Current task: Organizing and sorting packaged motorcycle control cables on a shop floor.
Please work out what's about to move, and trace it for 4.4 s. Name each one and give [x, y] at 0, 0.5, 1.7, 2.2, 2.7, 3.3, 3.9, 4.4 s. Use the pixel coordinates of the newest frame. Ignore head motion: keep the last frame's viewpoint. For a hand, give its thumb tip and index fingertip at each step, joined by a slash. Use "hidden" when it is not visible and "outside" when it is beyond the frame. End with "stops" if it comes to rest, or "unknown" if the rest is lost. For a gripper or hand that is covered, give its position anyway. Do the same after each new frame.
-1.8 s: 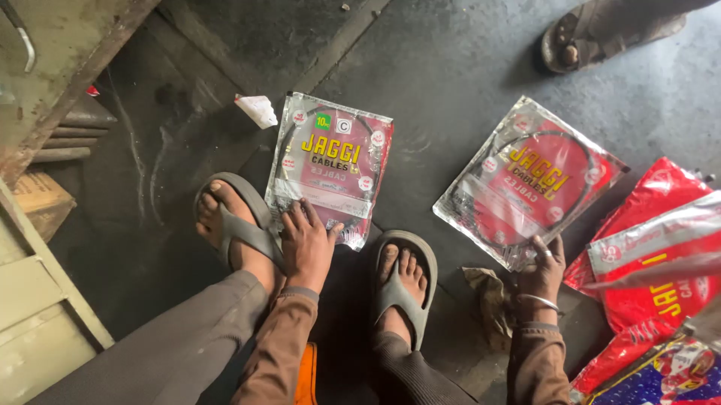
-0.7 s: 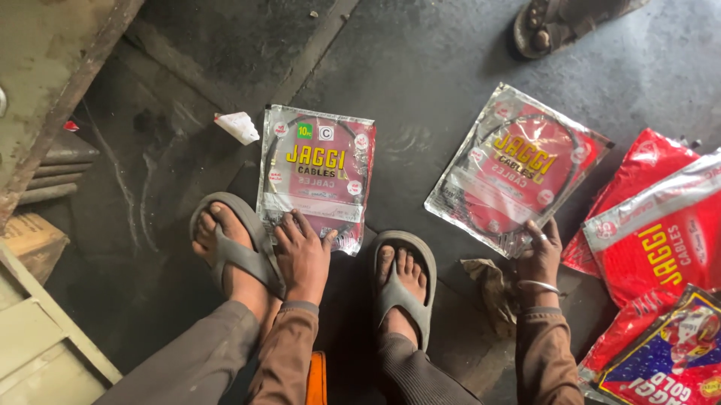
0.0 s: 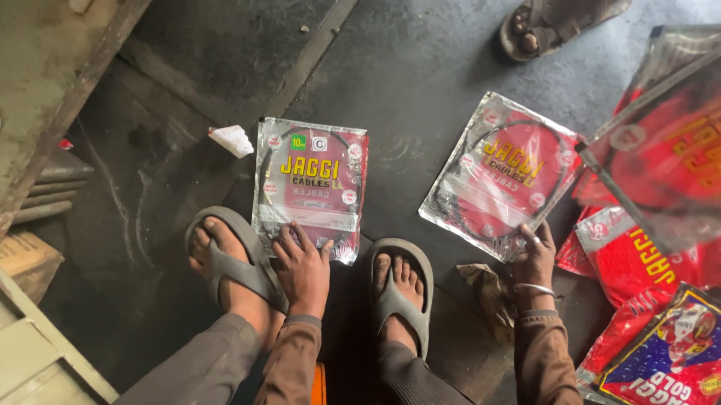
Jaggi cable packet with green sticker: [310, 188] [310, 192] [319, 205] [318, 204] [317, 200] [308, 214] stops
silver-pink Jaggi cable packet bundle: [502, 178] [503, 176] [427, 58] [422, 46] [395, 46] stops
silver-pink Jaggi cable packet: hidden hidden hidden hidden hidden outside [522, 206] [557, 209]
silver-pink Jaggi packet with green-tipped cable: hidden hidden hidden hidden hidden outside [530, 178] [499, 179]
left hand: [331, 242]/[292, 224] [332, 244]/[294, 226] [310, 251]/[298, 243] [306, 250]/[298, 247] [328, 245]/[301, 241] [327, 254]/[298, 237] [331, 256]/[301, 243] [316, 265]/[306, 244]
right hand: [523, 228]/[531, 212] [522, 226]/[528, 210] [455, 110]/[476, 80] [448, 110]/[472, 83] [619, 259]/[625, 223] outside [516, 247]/[509, 244] [580, 265]/[588, 256]

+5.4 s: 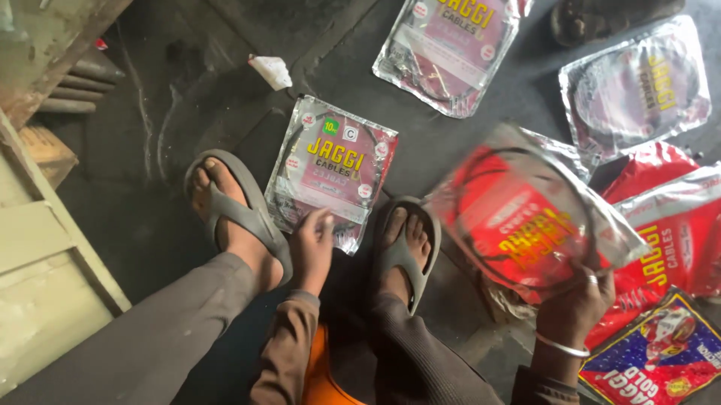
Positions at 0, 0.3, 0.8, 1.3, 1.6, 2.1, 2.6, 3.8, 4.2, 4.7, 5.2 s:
silver-pink Jaggi cable packet: [530, 219] [523, 221] [510, 215] [512, 225] [514, 241] [473, 233] [458, 199] [497, 196] [498, 200] [486, 205] [451, 208]
left hand: [329, 217]/[329, 208] [311, 242]/[312, 240] [289, 233]/[307, 247] [308, 231]/[310, 240] [309, 242]/[309, 266] [358, 222]/[402, 209] [386, 235]/[396, 214] [364, 218]/[398, 210] [391, 240]/[408, 219] [408, 240]/[407, 235] [387, 230]/[386, 213]
right hand: [574, 261]/[596, 240] [548, 266]/[554, 252] [539, 260]/[544, 249] [541, 272]/[547, 261] [562, 284]/[571, 268] [565, 221]/[561, 200] [529, 265]/[508, 244] [537, 262]/[541, 239] [541, 263]/[543, 239] [533, 262]/[534, 239] [503, 255]/[502, 241]

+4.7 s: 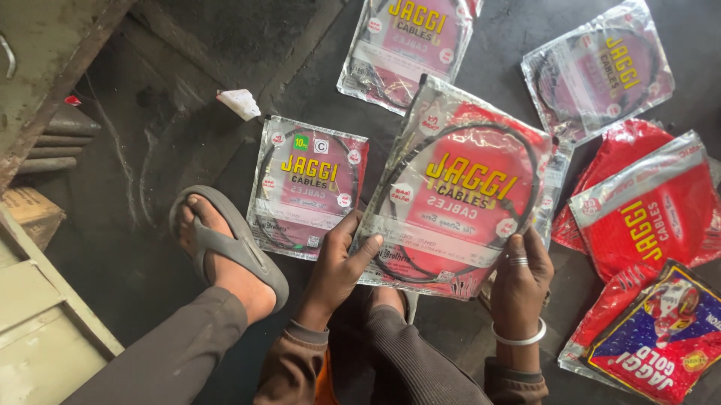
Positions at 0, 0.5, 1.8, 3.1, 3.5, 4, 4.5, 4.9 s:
silver-pink Jaggi cable packet: [453, 189] [424, 198] [313, 186] stops
silver-pink Jaggi packet with green-tipped cable: [550, 197] [550, 197] [534, 214] [456, 196] [491, 196] [492, 197] [488, 200] [480, 209]
left hand: [382, 237]/[382, 232] [366, 230]/[363, 214] [286, 236]/[268, 213] [358, 220]/[380, 199] [391, 237]/[395, 208] [397, 234]/[390, 200] stops
right hand: [515, 237]/[514, 214] [487, 234]/[484, 220] [530, 256]/[552, 251] [498, 234]/[485, 234] [520, 244]/[506, 225] [514, 247]/[502, 229] [510, 247]/[499, 232] [503, 254]/[497, 242]

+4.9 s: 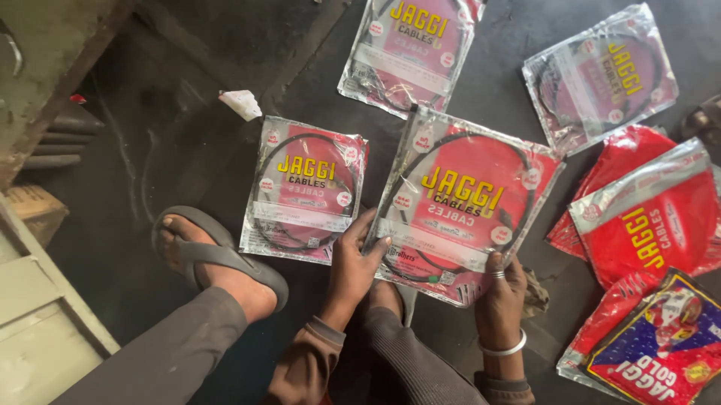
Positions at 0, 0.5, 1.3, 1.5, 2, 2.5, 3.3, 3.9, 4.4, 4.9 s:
silver-pink Jaggi packet with green-tipped cable: [462, 206] [451, 201] [312, 217] [313, 214] [330, 206] [370, 191] [377, 193] [391, 183] stops
silver-pink Jaggi cable packet: [600, 79] [600, 79] [600, 79] [600, 79] [600, 79] [619, 89] [557, 126] [544, 174] [512, 193] [514, 177]
left hand: [389, 239]/[381, 210] [372, 231]/[370, 206] [254, 243]/[247, 227] [248, 241]/[243, 227] [269, 237]/[257, 215] [322, 223]/[303, 200] [347, 220]/[336, 198] [400, 211]/[395, 192] [415, 220]/[412, 199] [417, 217]/[413, 192]
right hand: [497, 253]/[490, 241] [492, 244]/[478, 228] [347, 240]/[364, 220] [361, 245]/[364, 217] [529, 197]/[555, 169] [531, 183]/[563, 157] [548, 167]/[561, 178] [537, 226]/[531, 206] [520, 240]/[511, 220] [525, 227]/[509, 212]

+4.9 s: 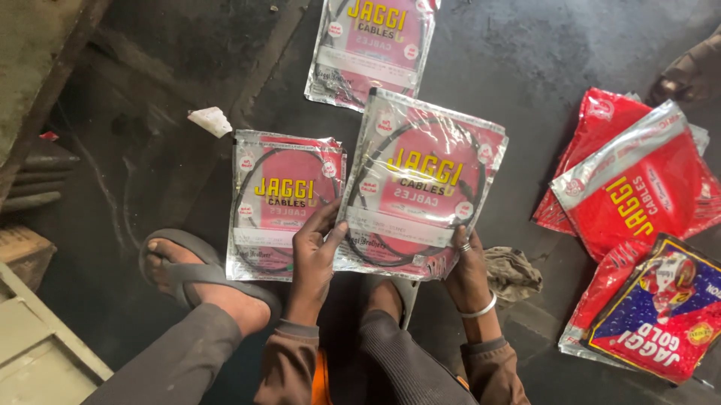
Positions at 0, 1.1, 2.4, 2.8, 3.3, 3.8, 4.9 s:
silver-pink Jaggi cable packet: [420, 186] [327, 192] [276, 204] [282, 205] [275, 186] stops
large red-backed Jaggi cable packet: [626, 183] [626, 183] [632, 166] [626, 172] [571, 211] [426, 161] [420, 158]
left hand: [346, 226]/[343, 200] [266, 232]/[255, 209] [229, 229]/[218, 214] [235, 223]/[227, 207] [350, 203]/[337, 176] [332, 212]/[330, 196] [296, 236]/[309, 209]
right hand: [463, 227]/[449, 211] [372, 227]/[387, 198] [537, 185]/[584, 170] [558, 194]/[571, 187] [704, 295]/[689, 263] [490, 211]/[520, 179] [508, 163]/[521, 132]

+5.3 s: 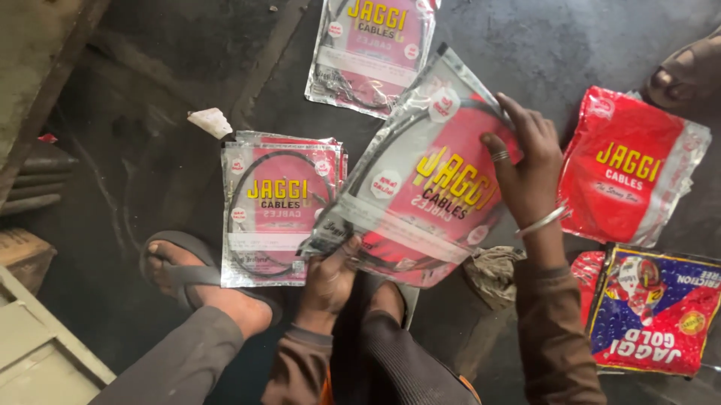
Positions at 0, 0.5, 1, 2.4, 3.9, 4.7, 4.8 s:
large red-backed Jaggi cable packet: [422, 174] [445, 168] [441, 157] [447, 173] [443, 178] [485, 211] [492, 204]
left hand: [354, 238]/[348, 214] [365, 243]/[364, 228] [330, 232]/[339, 222] [337, 234]/[344, 233] [356, 242]/[349, 224] [423, 265]/[407, 220] [429, 266]/[409, 220]
right hand: [486, 139]/[504, 102] [494, 255]/[492, 237] [494, 228]/[500, 205] [497, 245]/[517, 220] [498, 239]/[514, 212] [546, 250]/[554, 229] [547, 249]/[555, 227]

